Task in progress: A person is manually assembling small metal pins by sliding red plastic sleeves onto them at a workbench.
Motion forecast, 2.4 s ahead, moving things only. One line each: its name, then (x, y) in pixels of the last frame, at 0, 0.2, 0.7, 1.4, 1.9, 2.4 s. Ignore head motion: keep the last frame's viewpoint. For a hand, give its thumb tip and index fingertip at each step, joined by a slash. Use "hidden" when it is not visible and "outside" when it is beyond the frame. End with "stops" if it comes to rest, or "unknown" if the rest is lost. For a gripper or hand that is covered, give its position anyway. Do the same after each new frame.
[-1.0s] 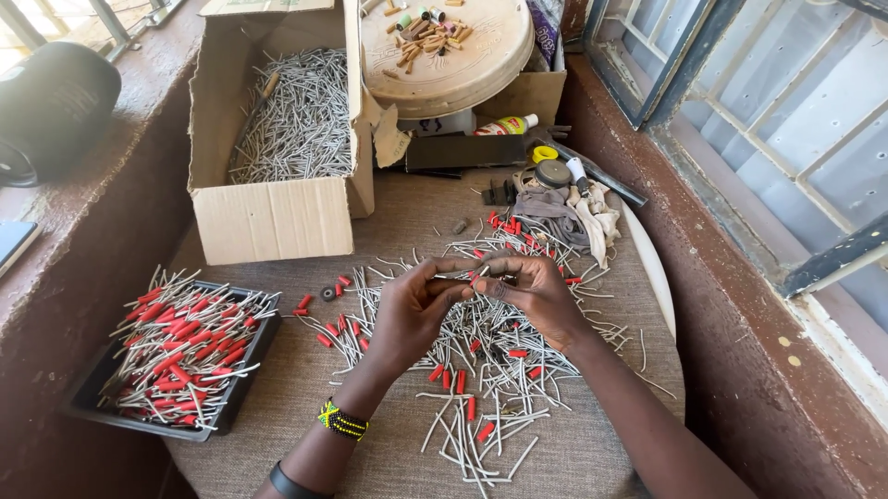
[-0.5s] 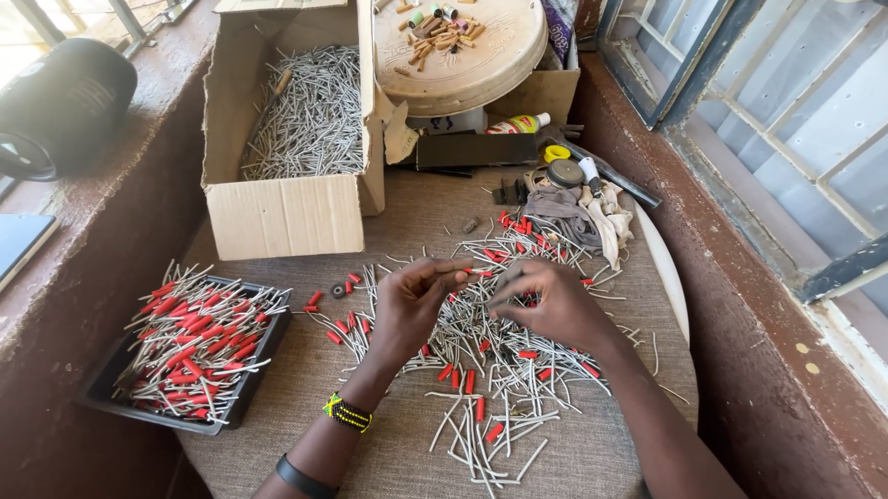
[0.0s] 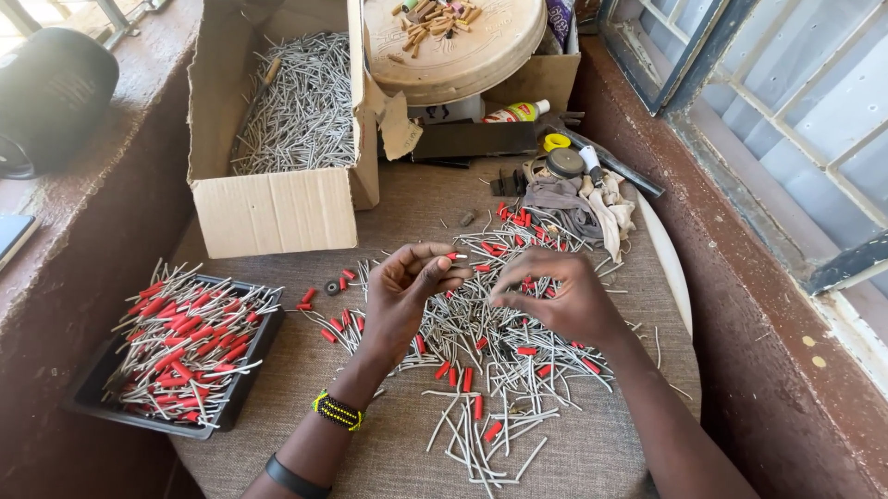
red plastic sleeve with metal pin: (452, 256) (462, 263) (471, 269) (469, 268) (469, 270) (474, 279)
left hand: (449, 261)/(453, 249) (460, 265)/(464, 253) (469, 272)/(471, 261) (472, 279)/(468, 261) (467, 276)/(468, 261) (471, 282)/(474, 271)
right hand: (493, 303)/(490, 295) (501, 279)/(502, 269) (499, 268)/(499, 260) (496, 263)/(491, 263) (499, 272)/(492, 272) (489, 278)/(488, 275)

